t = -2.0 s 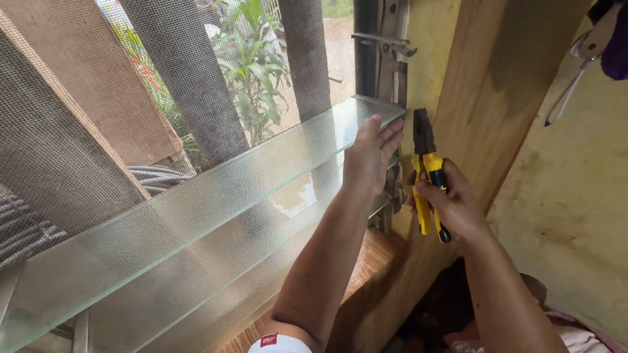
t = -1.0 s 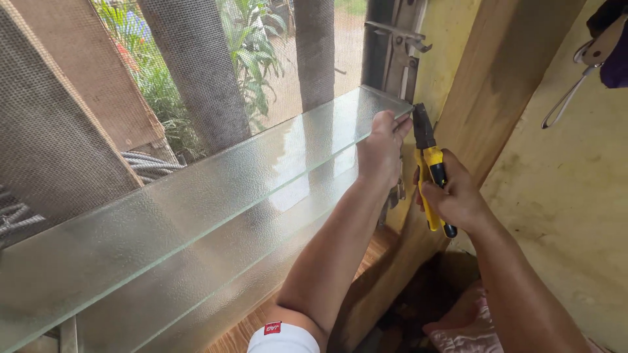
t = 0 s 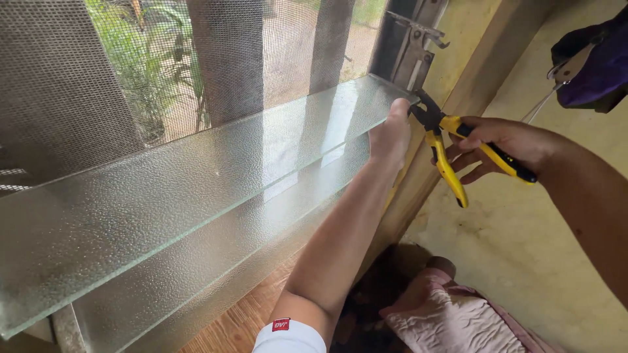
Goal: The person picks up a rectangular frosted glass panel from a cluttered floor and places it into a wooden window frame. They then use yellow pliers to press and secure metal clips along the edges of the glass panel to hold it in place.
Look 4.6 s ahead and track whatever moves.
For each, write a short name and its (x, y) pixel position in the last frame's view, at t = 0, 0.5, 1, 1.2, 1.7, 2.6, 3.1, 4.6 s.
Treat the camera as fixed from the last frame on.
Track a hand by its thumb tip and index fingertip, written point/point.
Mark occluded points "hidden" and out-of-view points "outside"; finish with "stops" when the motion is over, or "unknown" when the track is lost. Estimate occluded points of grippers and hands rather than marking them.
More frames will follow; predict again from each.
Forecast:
yellow and black pliers: (455, 138) (455, 152) (467, 132) (466, 130) (476, 133) (472, 125) (463, 123) (458, 128)
frosted glass panel: (211, 176) (210, 177) (211, 190) (211, 193) (209, 192) (205, 176) (208, 176) (211, 179)
right hand: (460, 141)/(437, 135) (460, 161)/(439, 151) (456, 137)/(452, 137) (454, 137)/(452, 136) (475, 147)/(460, 135) (467, 150)/(472, 122) (461, 146)/(465, 117) (458, 150)/(465, 134)

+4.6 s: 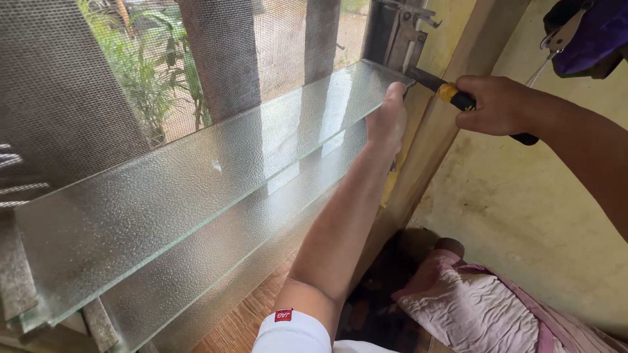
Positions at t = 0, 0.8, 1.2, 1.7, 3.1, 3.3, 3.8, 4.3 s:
yellow and black pliers: (459, 99) (447, 135) (447, 118) (454, 111) (466, 98) (469, 97) (470, 91) (461, 105)
left hand: (400, 84)/(394, 88) (398, 84)/(393, 88) (398, 83)/(392, 89) (397, 84)/(405, 85) (403, 87)/(412, 84) (403, 88)/(413, 86) (405, 85)/(414, 84) (395, 86)/(394, 85)
right hand: (459, 121)/(467, 104) (462, 148)/(440, 135) (458, 128)/(434, 116) (467, 114)/(431, 111) (479, 100)/(456, 112) (479, 98)/(455, 114) (484, 99)/(463, 111) (470, 103)/(451, 117)

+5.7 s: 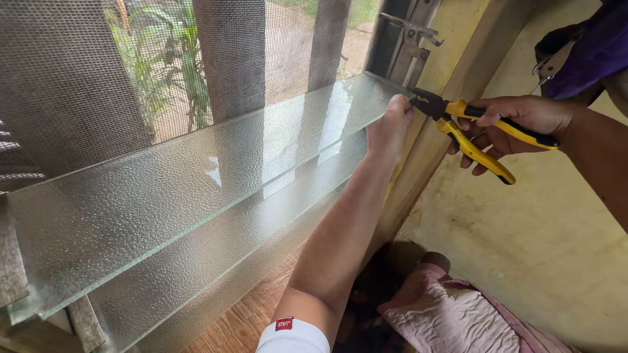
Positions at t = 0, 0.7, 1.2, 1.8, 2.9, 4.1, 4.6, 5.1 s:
yellow and black pliers: (463, 122) (466, 117) (468, 109) (461, 121) (434, 146) (449, 142) (432, 157) (429, 158)
left hand: (404, 97)/(409, 103) (408, 96)/(415, 102) (403, 97)/(410, 100) (403, 94)/(404, 97) (393, 96)/(400, 98) (399, 96)/(407, 96) (398, 95)/(404, 92) (393, 89)/(396, 94)
right hand: (477, 121)/(459, 133) (475, 115)/(448, 127) (476, 111)/(457, 128) (475, 122)/(454, 134) (447, 158)/(423, 142) (463, 151)/(437, 140) (435, 175)/(427, 157) (432, 180)/(425, 164)

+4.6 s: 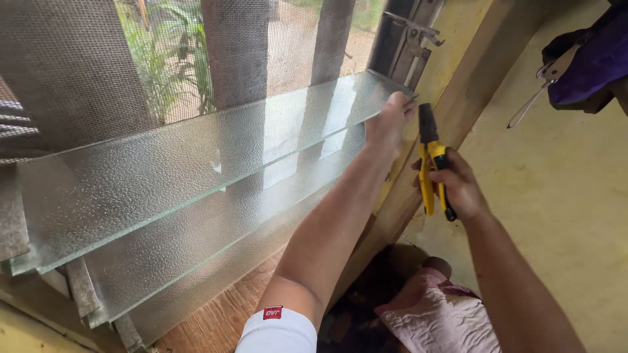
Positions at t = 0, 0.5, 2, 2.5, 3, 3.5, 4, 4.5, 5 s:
yellow and black pliers: (433, 157) (430, 158) (426, 129) (448, 124) (445, 122) (448, 139) (434, 140) (433, 136) (449, 129)
frosted glass panel: (220, 149) (207, 158) (210, 154) (210, 154) (211, 147) (210, 153) (206, 158) (198, 162) (193, 164)
left hand: (400, 94)/(407, 92) (396, 88)/(399, 93) (395, 94)/(402, 104) (400, 91)/(408, 100) (399, 88)/(405, 93) (401, 90)/(408, 95) (397, 92)/(406, 94) (390, 94)/(402, 98) (384, 97)/(395, 97)
right hand: (435, 176)/(427, 157) (432, 180)/(425, 164) (422, 136)/(421, 136) (438, 136)/(437, 132) (438, 137)/(438, 132) (441, 147)/(437, 143) (432, 148)/(423, 144) (439, 145)/(427, 137) (447, 141)/(437, 134)

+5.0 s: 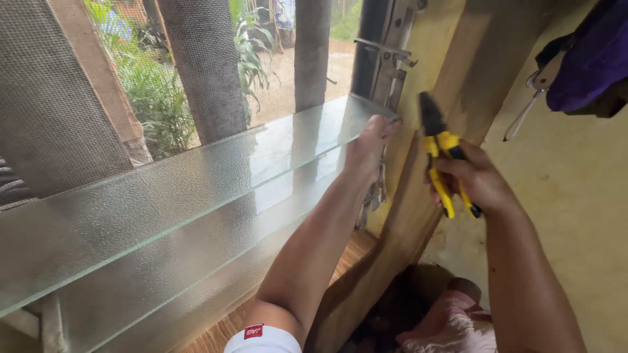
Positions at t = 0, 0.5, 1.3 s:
yellow and black pliers: (444, 150) (438, 161) (397, 158)
frosted glass panel: (199, 183) (203, 178) (180, 178)
left hand: (381, 118)/(395, 117) (384, 113)/(396, 118) (369, 97)/(389, 105)
right hand: (441, 162)/(433, 155) (429, 174)/(429, 165) (387, 166)/(387, 155)

